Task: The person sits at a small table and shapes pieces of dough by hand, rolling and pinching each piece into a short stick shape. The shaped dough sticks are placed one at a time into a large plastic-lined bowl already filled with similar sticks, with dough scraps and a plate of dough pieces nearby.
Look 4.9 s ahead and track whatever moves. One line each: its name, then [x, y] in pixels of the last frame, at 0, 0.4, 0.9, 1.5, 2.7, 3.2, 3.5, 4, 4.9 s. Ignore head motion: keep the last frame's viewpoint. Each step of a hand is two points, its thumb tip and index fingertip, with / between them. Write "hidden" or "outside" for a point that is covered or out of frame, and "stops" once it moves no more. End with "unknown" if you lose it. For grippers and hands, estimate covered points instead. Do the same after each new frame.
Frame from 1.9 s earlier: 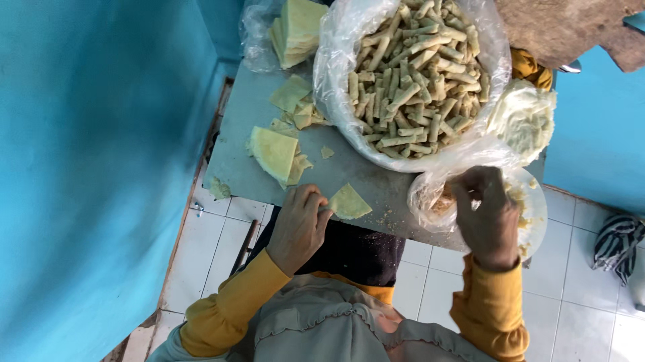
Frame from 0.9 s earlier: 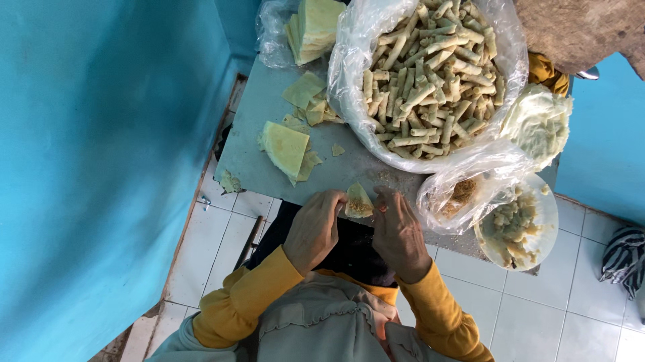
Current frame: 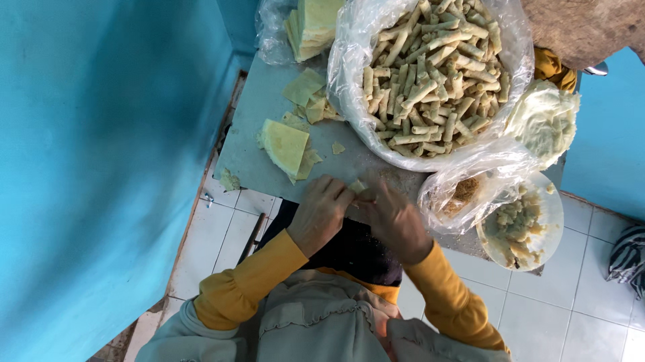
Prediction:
thin triangular dough wrapper: hidden hidden hidden hidden hidden hidden [282, 135] [303, 135] [427, 207]
left hand: [344, 209]/[352, 195] [349, 213]/[356, 196] [348, 203]/[354, 193] [348, 199]/[353, 191] [304, 182]/[297, 150] [266, 168]/[254, 140] [263, 164]/[254, 139] [266, 164]/[260, 142] [408, 225]/[410, 199]
right hand: [364, 203]/[364, 175] [367, 209]/[369, 187] [372, 198]/[371, 179] [377, 197]/[374, 168] [364, 201]/[363, 164] [287, 169]/[288, 134] [285, 147]/[291, 119] [324, 149]/[331, 113] [473, 225]/[485, 208]

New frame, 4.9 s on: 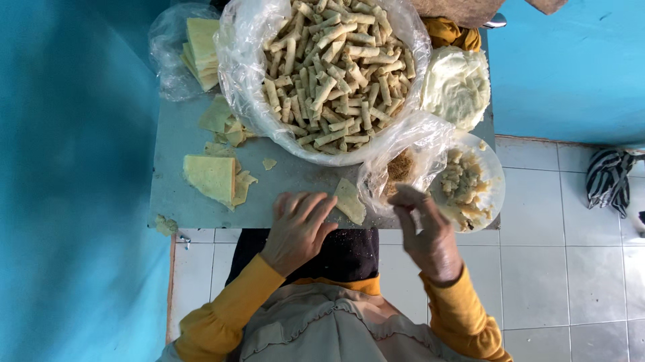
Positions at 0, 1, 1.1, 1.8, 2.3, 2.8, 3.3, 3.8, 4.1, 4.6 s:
thin triangular dough wrapper: [349, 201] [321, 173] [319, 180] [298, 207] [290, 202] [283, 209] [279, 210] [283, 207] [278, 209] [283, 213]
left hand: [335, 223]/[331, 198] [316, 174]/[314, 160] [315, 177]/[315, 166] [299, 191]/[301, 169] [281, 231]/[276, 222] [273, 233]/[274, 214] [289, 231]/[279, 212] [272, 206]/[282, 211] [269, 233]/[263, 211] [273, 234]/[272, 218]
right hand: [394, 207]/[396, 188] [463, 178]/[452, 164] [480, 175]/[467, 161] [317, 221]/[332, 174] [332, 208]/[311, 191] [319, 210]/[286, 190] [295, 210]/[287, 176] [300, 212]/[306, 167] [320, 205]/[299, 183] [305, 205]/[275, 185]

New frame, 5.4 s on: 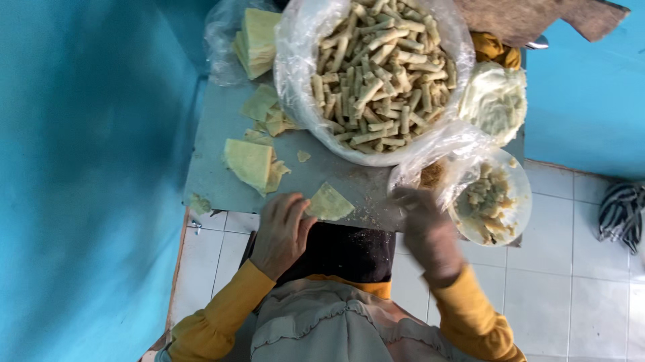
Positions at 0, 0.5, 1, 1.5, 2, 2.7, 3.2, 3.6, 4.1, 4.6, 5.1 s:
thin triangular dough wrapper: [329, 204] [332, 206] [322, 204] [318, 204] [323, 203] [315, 197] [318, 194] [322, 194] [328, 199] [320, 195] hidden
left hand: [313, 217]/[307, 204] [311, 213]/[308, 200] [299, 214]/[299, 201] [296, 216]/[297, 203] [308, 230]/[316, 208] [308, 220]/[311, 207] [312, 218]/[314, 204] [315, 206]/[316, 197] [313, 207]/[318, 194] [317, 217]/[315, 186] [244, 174]/[215, 144]
right hand: [414, 213]/[387, 198] [423, 182]/[428, 178] [363, 200]/[364, 191] [345, 214]/[334, 199] [348, 210]/[341, 189] [327, 210]/[316, 188] [332, 208]/[326, 186] [333, 202]/[325, 178] [337, 197]/[331, 176] [337, 213]/[325, 182] [341, 175]/[325, 154]

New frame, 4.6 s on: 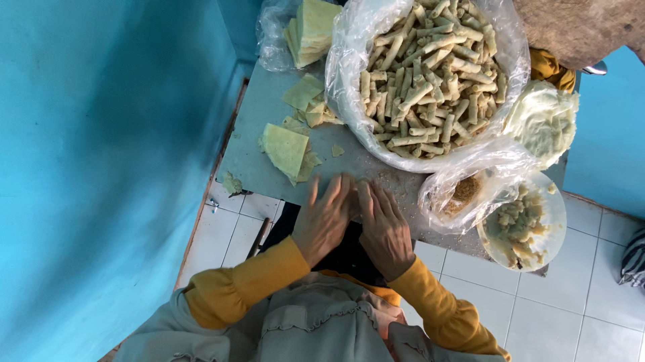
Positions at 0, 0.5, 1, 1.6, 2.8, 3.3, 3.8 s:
thin triangular dough wrapper: hidden hidden hidden [276, 145] [380, 195] [381, 196] [368, 198]
left hand: [347, 212]/[350, 181] [284, 159]/[262, 126] [255, 151]/[249, 126] [262, 144]/[256, 132] [361, 219]/[366, 204] [363, 220]/[365, 208] [351, 222]/[353, 210]
right hand: [369, 212]/[364, 179] [383, 174]/[372, 151] [278, 152]/[287, 121] [299, 146]/[306, 122] [509, 233]/[503, 217] [514, 215]/[514, 200] [432, 215]/[415, 189]

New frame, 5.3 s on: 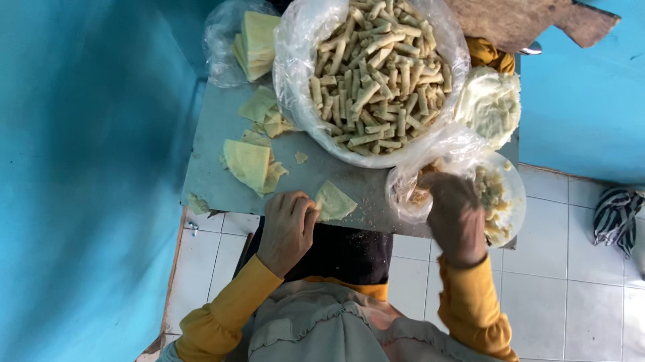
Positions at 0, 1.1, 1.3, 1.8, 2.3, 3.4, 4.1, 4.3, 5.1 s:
thin triangular dough wrapper: [334, 202] [315, 198] [316, 201] [321, 201] [314, 198] [321, 193] [324, 196] [326, 196] hidden
left hand: [315, 211]/[310, 206] [293, 212]/[294, 202] [294, 214]/[295, 203] [308, 232]/[314, 211] [305, 221]/[310, 206] [314, 213]/[317, 202] [312, 209]/[314, 199] [314, 209]/[316, 197] [308, 193]/[302, 165]
right hand: [432, 190]/[421, 184] [328, 217]/[311, 204] [344, 208]/[330, 194] [345, 210]/[339, 186] [324, 219]/[316, 194] [336, 209]/[328, 188] [336, 202]/[329, 181] [334, 198]/[330, 181] [325, 199]/[323, 168]

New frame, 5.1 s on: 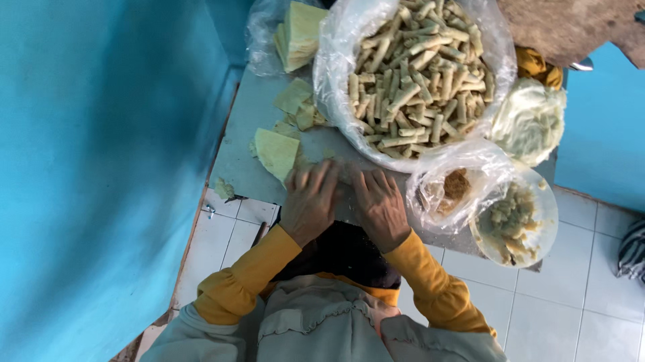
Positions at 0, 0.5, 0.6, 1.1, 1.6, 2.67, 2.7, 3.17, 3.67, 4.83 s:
small plastic bag of brown filling: [455, 187] [455, 187] [455, 187] [454, 195] [455, 196] [463, 197] [463, 196] [460, 195] [461, 193] [455, 202]
left hand: [337, 190]/[334, 161] [406, 215]/[393, 192] [426, 217]/[404, 193] [403, 191]/[400, 198] [429, 205]/[427, 182] [436, 224]/[446, 188] [436, 225]/[446, 188] [434, 229]/[445, 181] [434, 233]/[435, 173] [274, 190]/[275, 176]
right hand: [354, 197]/[356, 167] [492, 171]/[522, 126] [479, 182]/[518, 132] [512, 175]/[523, 134] [490, 189]/[513, 144] [480, 161]/[499, 135] [480, 159]/[501, 132] [484, 160]/[496, 143] [469, 211]/[473, 195] [395, 190]/[388, 174]

